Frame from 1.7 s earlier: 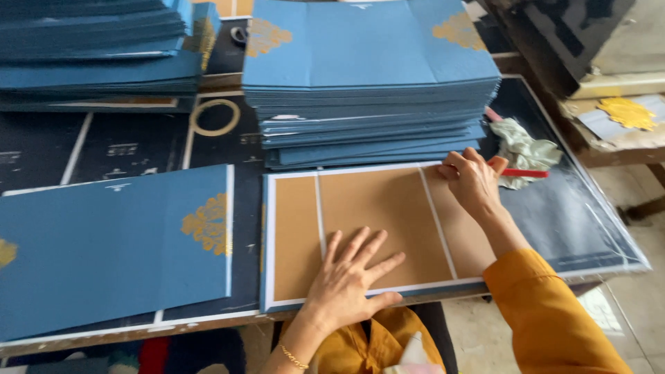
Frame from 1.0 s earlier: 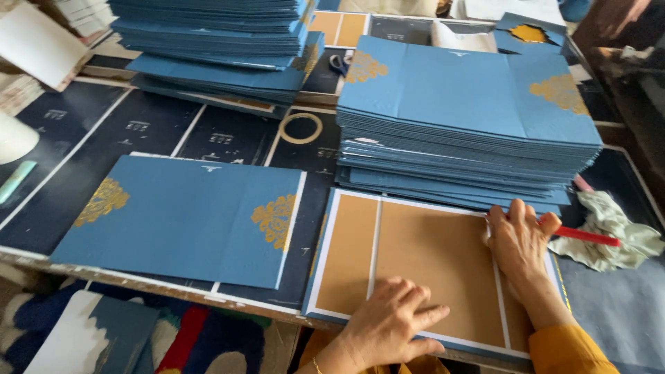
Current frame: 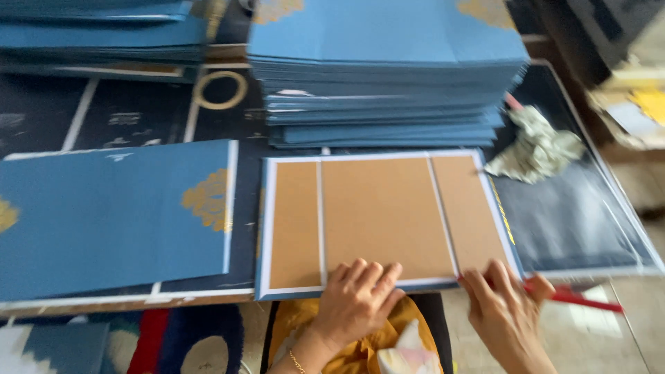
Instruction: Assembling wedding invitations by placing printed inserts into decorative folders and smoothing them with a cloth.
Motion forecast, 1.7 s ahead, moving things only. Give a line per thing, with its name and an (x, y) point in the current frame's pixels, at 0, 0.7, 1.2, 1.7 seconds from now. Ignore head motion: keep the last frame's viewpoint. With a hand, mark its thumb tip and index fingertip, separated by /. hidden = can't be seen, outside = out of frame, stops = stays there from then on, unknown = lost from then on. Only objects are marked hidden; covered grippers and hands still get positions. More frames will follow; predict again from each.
red pen-like tool: (566, 297) (594, 225) (588, 222) (583, 203)
blue folder with brown lining: (382, 221) (395, 182) (393, 127) (424, 155)
left hand: (406, 290)/(397, 267) (407, 188)/(410, 178) (414, 80)/(403, 87) (427, 150)/(431, 114)
right hand: (476, 280)/(464, 282) (533, 172)/(539, 168) (534, 167)/(542, 160) (533, 155)/(543, 143)

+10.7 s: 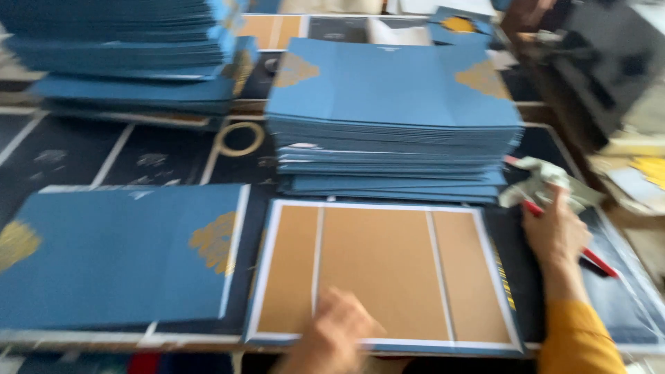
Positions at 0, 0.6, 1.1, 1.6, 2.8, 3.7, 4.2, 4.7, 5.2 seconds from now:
red pen-like tool: (582, 249) (585, 251) (580, 249) (614, 281) (404, 319) (563, 335) (564, 335) (525, 235) (514, 210)
left hand: (359, 331)/(373, 331) (373, 305)/(373, 268) unknown
right hand: (525, 207)/(556, 189) (522, 200)/(539, 200) (526, 201)/(541, 199) (545, 238)/(555, 225) (416, 301)/(411, 295) (523, 290)/(526, 287) (520, 289)/(525, 286) (516, 238)/(510, 219) (439, 212)/(446, 214)

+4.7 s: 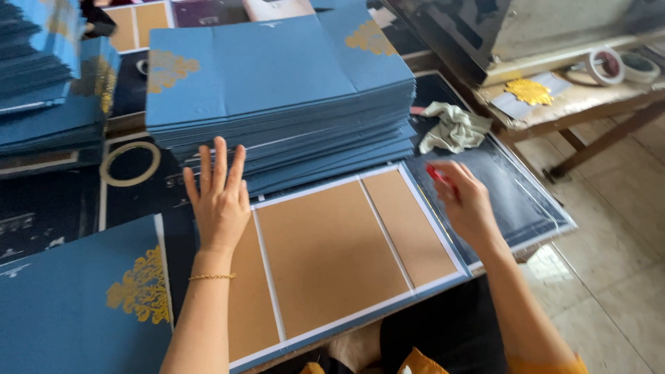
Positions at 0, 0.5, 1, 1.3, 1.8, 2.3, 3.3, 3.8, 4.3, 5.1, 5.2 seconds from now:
red pen-like tool: (439, 178) (426, 157) (424, 166) (419, 201) (305, 176) (313, 179) (507, 289) (509, 301) (379, 293) (374, 308) (372, 306)
left hand: (239, 180)/(244, 148) (333, 222)/(328, 193) (334, 229)/(329, 199) (388, 329)/(385, 283) (385, 314)/(373, 294) (381, 323)/(373, 294) (419, 294)/(424, 263) (387, 294)/(389, 260) (270, 291)/(242, 257) (283, 285)/(278, 250) (282, 285)/(278, 250)
right hand: (433, 183)/(424, 167) (365, 179)/(372, 179) (363, 184)/(368, 180) (360, 211)/(354, 212) (277, 202)/(263, 207) (269, 204)/(269, 211) (427, 286)/(429, 287) (442, 300)/(427, 291) (333, 334)/(312, 324) (321, 332)/(309, 336) (321, 331)/(310, 337)

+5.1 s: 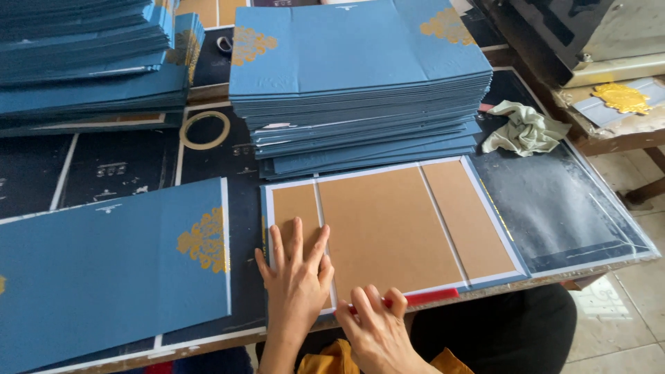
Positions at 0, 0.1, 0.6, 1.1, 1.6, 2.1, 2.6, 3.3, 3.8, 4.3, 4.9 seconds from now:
red pen-like tool: (416, 298) (414, 296) (471, 268) (548, 258) (550, 259) stops
left hand: (327, 261)/(327, 228) (326, 261)/(327, 227) (320, 262)/(323, 232) (319, 262)/(324, 232) (322, 263)/(326, 230) (320, 266)/(324, 231) (322, 262)/(325, 230) (322, 262)/(325, 230) (323, 264)/(326, 232) (325, 266)/(327, 232) (334, 203)/(337, 165)
right hand: (360, 311)/(348, 313) (360, 310)/(349, 314) (404, 277)/(391, 269) (488, 221)/(491, 223) (493, 220)/(492, 221) stops

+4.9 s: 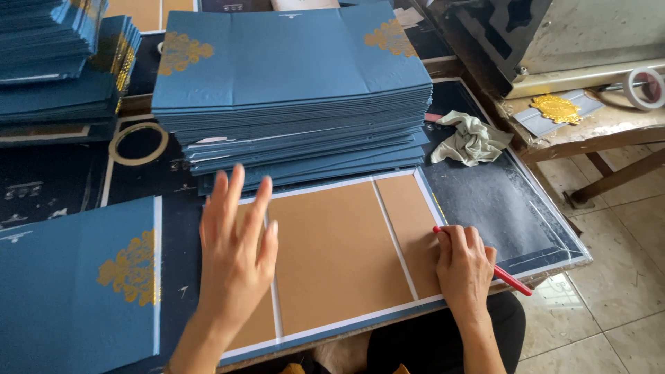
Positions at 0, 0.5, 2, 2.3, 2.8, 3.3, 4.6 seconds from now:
white printed invitation insert: hidden (299, 50) (516, 283) (479, 280) (327, 232) (333, 250) (342, 249)
left hand: (272, 223)/(271, 183) (278, 95)/(278, 80) (417, 364)/(417, 284) (340, 265)/(332, 258) (190, 313)/(185, 317) (193, 338)/(191, 344) (209, 258)/(206, 226)
right hand: (444, 234)/(442, 233) (442, 233)/(441, 232) (391, 276)/(390, 257) (417, 255)/(423, 250) (485, 272)/(500, 283) (479, 284)/(494, 294) (481, 280)/(491, 288)

